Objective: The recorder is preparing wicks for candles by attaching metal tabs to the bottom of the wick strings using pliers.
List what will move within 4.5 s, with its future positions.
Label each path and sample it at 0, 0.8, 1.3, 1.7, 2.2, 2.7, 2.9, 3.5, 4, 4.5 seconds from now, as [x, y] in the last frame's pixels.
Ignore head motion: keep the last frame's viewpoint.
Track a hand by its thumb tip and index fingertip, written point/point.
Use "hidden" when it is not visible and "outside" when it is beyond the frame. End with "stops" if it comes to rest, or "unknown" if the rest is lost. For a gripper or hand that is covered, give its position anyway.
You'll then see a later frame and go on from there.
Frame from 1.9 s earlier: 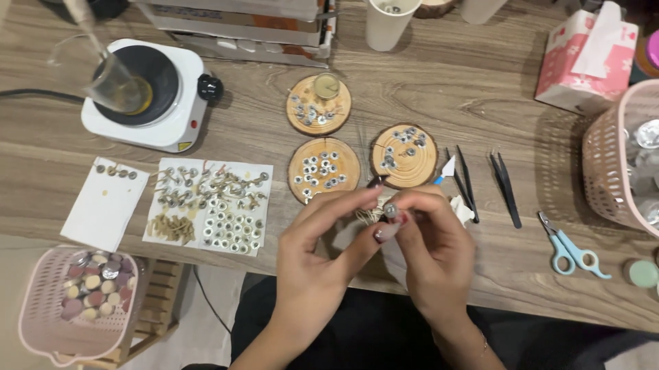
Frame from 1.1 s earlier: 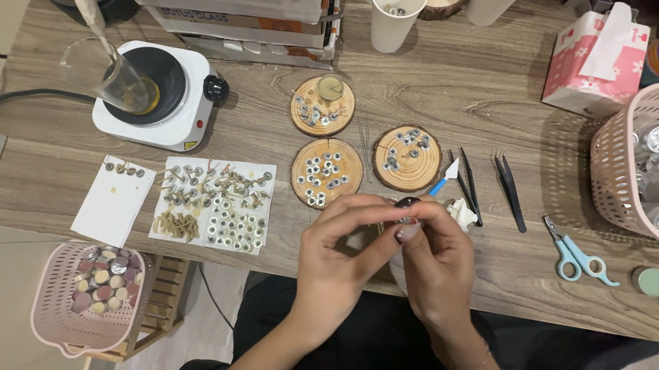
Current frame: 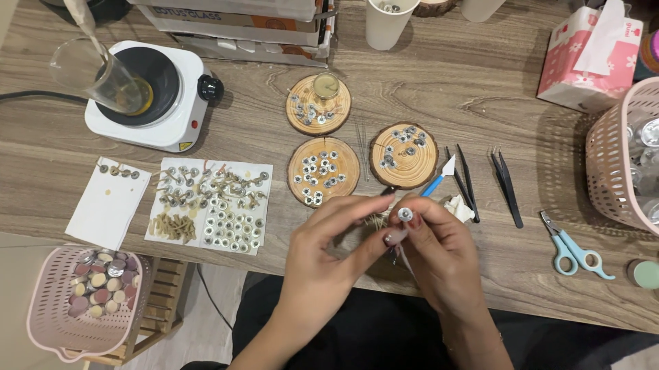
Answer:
small round metal wick tab: [405, 215] [397, 219] [403, 218] [403, 218] [399, 214] [391, 221] [392, 221] [392, 226] [365, 203] [363, 190]
left hand: [396, 239]/[391, 197] [395, 237]/[393, 209] [399, 235]/[399, 216] [399, 234]/[398, 218] [397, 229]/[397, 208] [378, 226]/[391, 216] [379, 227]/[392, 211] [381, 229]/[392, 225] [354, 213]/[366, 208] [354, 196]/[367, 180]
right hand: [415, 217]/[396, 218] [401, 233]/[401, 214] [406, 222]/[408, 213] [406, 223]/[403, 213] [405, 220]/[395, 212] [398, 226]/[397, 217] [397, 227]/[398, 217] [402, 229]/[400, 222] [418, 165]/[418, 158] [499, 182]/[517, 173]

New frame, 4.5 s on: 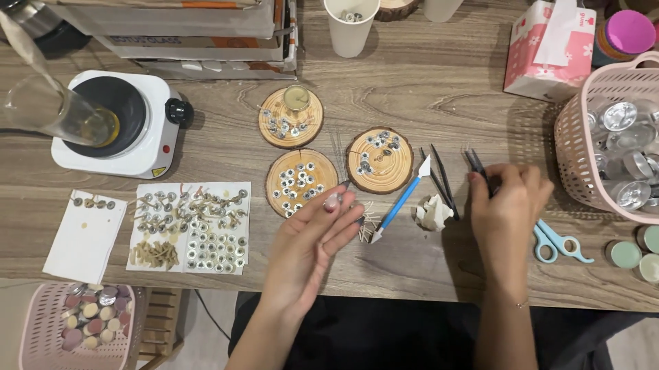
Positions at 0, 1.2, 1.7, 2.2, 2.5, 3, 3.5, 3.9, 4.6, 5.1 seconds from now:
small round metal wick tab: [339, 198] [339, 198] [338, 199] [324, 196] [298, 196] [300, 194] [290, 195] [287, 201] [300, 203] [327, 194]
black curved-tip tweezers: [480, 173] [363, 218] [361, 219] [384, 218] [491, 180] [481, 191] stops
bunch of thin metal needles: [339, 157] [339, 157] [339, 157] [339, 157] [339, 157] [339, 157] [332, 146] [315, 210] [322, 213] [345, 202]
left hand: [330, 205]/[343, 188] [323, 204]/[340, 187] [324, 203]/[340, 187] [314, 199]/[324, 183] [285, 203]/[301, 187] [289, 202]/[303, 190] [277, 203]/[293, 190] [274, 208]/[294, 193] [289, 208]/[305, 192] [354, 221]/[346, 180]
right hand: [471, 180]/[487, 170] [360, 227]/[359, 206] [359, 227]/[359, 206] [364, 222]/[364, 200] [486, 178]/[493, 163] [346, 168]/[349, 156] [332, 156]/[335, 154] [330, 220]/[329, 208] [324, 218]/[325, 207] [350, 213]/[343, 199]

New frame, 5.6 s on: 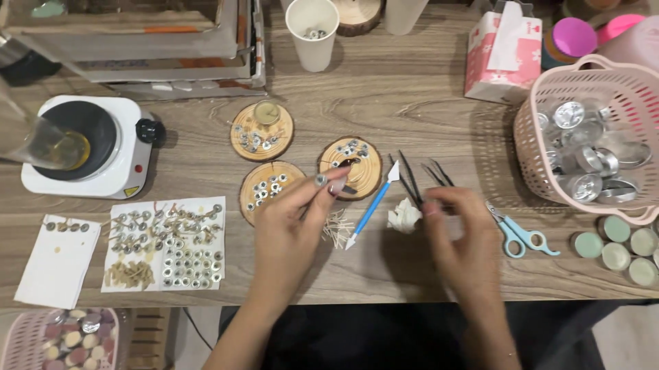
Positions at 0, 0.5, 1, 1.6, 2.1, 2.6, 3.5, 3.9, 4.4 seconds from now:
small round metal wick tab: [320, 180] [361, 164] [361, 172] [359, 169] [355, 168] [360, 170] [362, 179] [364, 188] [365, 195]
black curved-tip tweezers: [443, 179] [443, 179] [454, 187] [385, 173] [375, 182] [379, 181] [378, 191] [380, 201] [381, 210]
left hand: [336, 188]/[343, 169] [360, 175]/[364, 163] [356, 179]/[364, 170] [355, 180]/[355, 174] [353, 181]/[351, 177] [355, 182]/[355, 176] [354, 187]/[358, 172] [355, 199]/[358, 185] [351, 207]/[361, 193]
right hand: [430, 206]/[432, 194] [508, 236]/[516, 224] [454, 205]/[468, 183] [384, 175]/[386, 163] [376, 188]/[378, 178] [379, 186]/[385, 180] [377, 204]/[386, 196] [381, 213]/[387, 208] [381, 223]/[391, 222]

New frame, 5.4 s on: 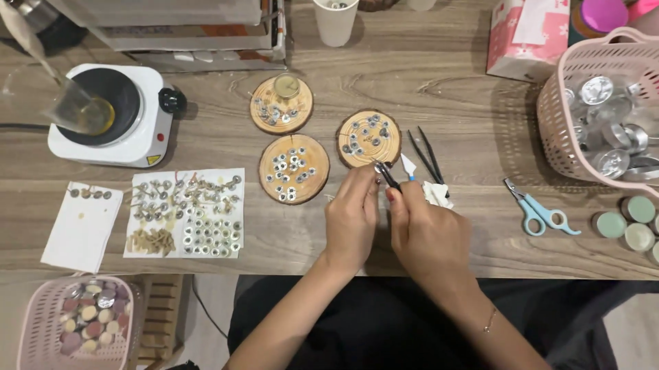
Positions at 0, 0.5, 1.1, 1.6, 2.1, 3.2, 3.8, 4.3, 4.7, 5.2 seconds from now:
small round metal wick tab: [378, 168] [382, 171] [381, 172] [358, 151] [344, 159] [369, 192] [377, 180] [377, 185] [380, 179] [390, 172]
black curved-tip tweezers: [393, 184] [397, 186] [394, 185] [472, 166] [470, 167] [475, 169] stops
left hand: [372, 182]/[376, 168] [372, 187]/[379, 171] [370, 187]/[378, 170] [360, 164]/[365, 149] [346, 169]/[345, 151] [353, 190]/[356, 172] [356, 195]/[367, 169] [346, 194]/[363, 169] [351, 202]/[371, 166] [359, 183]/[377, 152]
right hand: [392, 195]/[404, 204] [394, 195]/[405, 208] [391, 196]/[401, 205] [461, 176]/[454, 182] [463, 167]/[480, 160] [380, 202]/[373, 191] [387, 187]/[385, 183] [389, 189]/[376, 183] [392, 183]/[381, 177] [406, 172]/[384, 167]

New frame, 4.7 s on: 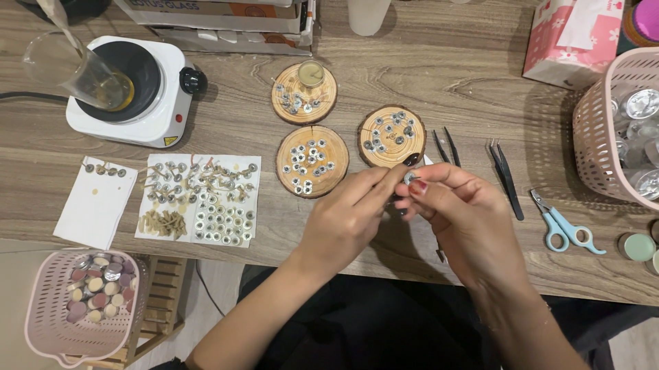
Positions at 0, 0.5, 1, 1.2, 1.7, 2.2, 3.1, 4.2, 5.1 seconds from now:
small round metal wick tab: [409, 179] [420, 172] [462, 157] [469, 149] [477, 150] [433, 164] [307, 186] [325, 186] [334, 193]
bunch of thin metal needles: hidden hidden hidden hidden [418, 147] [397, 154] stops
short white wick string: hidden hidden hidden hidden hidden hidden [364, 191] [340, 200] [335, 197]
left hand: [376, 201]/[402, 165] [387, 183]/[412, 151] [403, 162]/[412, 133] [410, 160]/[414, 122] [419, 154]/[420, 132] [424, 169]/[430, 157] [294, 190]/[302, 170] [307, 190]/[330, 186] [320, 197]/[341, 192]
right hand: [422, 185]/[411, 177] [439, 174]/[413, 167] [480, 159]/[461, 151] [492, 160]/[470, 147] [495, 159]/[479, 145] [441, 176]/[438, 158] [363, 195]/[370, 190] [347, 206]/[351, 197] [340, 204]/[345, 195]

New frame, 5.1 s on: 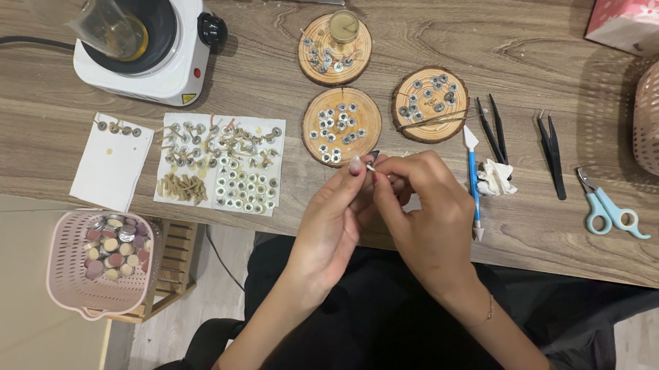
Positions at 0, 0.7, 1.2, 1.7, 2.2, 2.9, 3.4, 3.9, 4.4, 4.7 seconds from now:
small round metal wick tab: [368, 163] [377, 169] [385, 172] [392, 177] [407, 184] [411, 191] [401, 184] [387, 186] [377, 184] [408, 152]
short white wick string: [372, 169] [378, 170] [384, 168] [392, 177] [405, 184] [410, 191] [400, 187] [391, 187] [379, 183] [406, 147]
left hand: [352, 167]/[374, 162] [370, 174]/[376, 161] [382, 187]/[377, 146] [388, 191]/[389, 166] [403, 203]/[406, 176] [407, 209]/[405, 187] [376, 195]/[385, 159] [367, 192]/[382, 178] [356, 190]/[366, 181] [330, 198]/[343, 186]
right hand: [376, 176]/[385, 166] [385, 176]/[379, 170] [400, 175]/[383, 176] [402, 184]/[393, 172] [413, 188]/[419, 179] [412, 198]/[411, 188] [410, 191]/[408, 180] [401, 186]/[400, 175] [394, 189]/[384, 178] [422, 153]/[416, 146]

